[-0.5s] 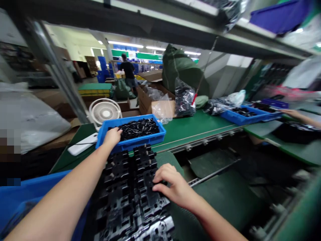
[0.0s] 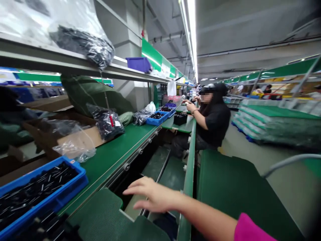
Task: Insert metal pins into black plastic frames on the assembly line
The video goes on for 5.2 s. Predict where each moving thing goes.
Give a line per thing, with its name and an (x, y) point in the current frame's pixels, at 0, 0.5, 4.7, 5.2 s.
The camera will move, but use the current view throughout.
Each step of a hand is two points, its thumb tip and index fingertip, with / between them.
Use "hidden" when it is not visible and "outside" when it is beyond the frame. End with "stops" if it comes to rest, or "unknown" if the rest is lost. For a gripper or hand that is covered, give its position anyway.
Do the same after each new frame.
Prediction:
green pallet board: (238, 194) (238, 194) (177, 155) (148, 157)
right hand: (134, 214)/(125, 197) (191, 190)/(184, 182) unknown

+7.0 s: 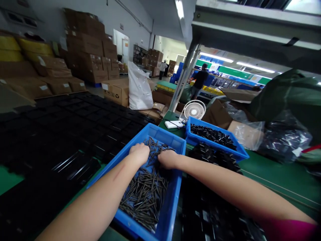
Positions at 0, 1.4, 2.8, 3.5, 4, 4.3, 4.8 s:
group of black plastic frames: (213, 158) (213, 158) (213, 158) (213, 158) (213, 158) (217, 163) outside
bunch of long metal pins: hidden (168, 149) (170, 148) (170, 151) (168, 150) (166, 150) (162, 158)
left hand: (148, 158)/(146, 154) (168, 146)/(167, 149) (174, 147)/(169, 150) (174, 148)/(168, 150) (174, 150)/(167, 151) (171, 150)/(165, 150) (165, 162)/(162, 159)
right hand: (163, 166)/(162, 164) (173, 149)/(172, 142) (209, 140)/(211, 140) (227, 169)/(222, 164) (222, 169)/(218, 164) (221, 167)/(223, 164) outside

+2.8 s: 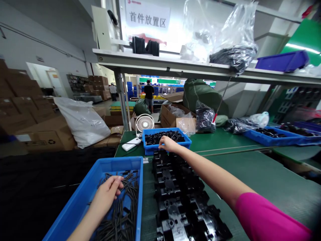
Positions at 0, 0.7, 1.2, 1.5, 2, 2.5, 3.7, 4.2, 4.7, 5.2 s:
group of black plastic frames: (169, 160) (169, 160) (169, 160) (172, 162) (221, 147) (264, 178) (258, 170) stops
bunch of long metal pins: (120, 179) (123, 181) (121, 182) (119, 183) (121, 193) (122, 207) (114, 184) (117, 183) (120, 184) (123, 180)
small black pin: hidden hidden hidden hidden hidden hidden (173, 138) (174, 136) (161, 166) hidden
left hand: (121, 177)/(123, 180) (123, 178)/(123, 180) (124, 179)/(123, 182) (122, 180)/(121, 182) (125, 195)/(123, 192) (121, 215)/(124, 213) (116, 185)/(115, 186) (117, 185)/(118, 182) (123, 185)/(122, 181) (126, 176)/(125, 182)
right hand: (158, 147)/(160, 146) (175, 165)/(171, 163) (173, 166)/(171, 164) (172, 166)/(173, 162) (228, 150)/(225, 145) (274, 182)/(269, 176) (172, 139)/(173, 140) (174, 137)/(172, 137) (161, 168)/(162, 166) (164, 168)/(163, 165)

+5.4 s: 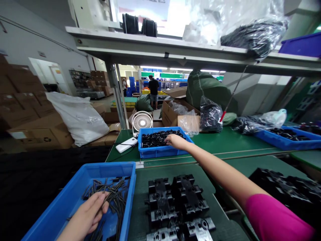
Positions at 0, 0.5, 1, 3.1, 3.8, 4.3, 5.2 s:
bunch of long metal pins: (106, 197) (100, 196) (104, 195) outside outside outside outside
left hand: (108, 192)/(108, 196) (106, 195)/(108, 194) (107, 195)/(108, 194) outside outside outside outside

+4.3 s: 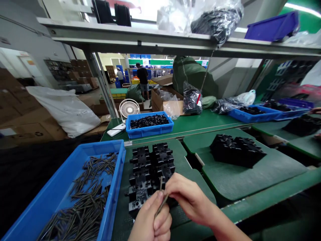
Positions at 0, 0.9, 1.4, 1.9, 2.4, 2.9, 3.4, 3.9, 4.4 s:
bunch of long metal pins: (161, 197) (147, 197) (157, 202) (159, 201) (155, 201) (155, 200) (163, 198) (165, 198) (159, 191)
single long metal pin: hidden (158, 202) (165, 207) (166, 204) (179, 184) (174, 190) hidden hidden hidden
left hand: (164, 191)/(168, 201) (149, 188)/(151, 198) (159, 193)/(164, 203) (163, 191)/(167, 202) (160, 192)/(165, 198) (156, 190)/(160, 195) (161, 199)/(159, 192) (168, 189)/(171, 203) (158, 193)/(156, 188)
right hand: (173, 194)/(165, 197) (163, 206)/(164, 202) (170, 205)/(168, 202) (170, 210)/(163, 199) (180, 183)/(179, 185) (178, 189)/(176, 188) (175, 206)/(176, 202) (183, 208)/(183, 211) (180, 211)/(177, 212)

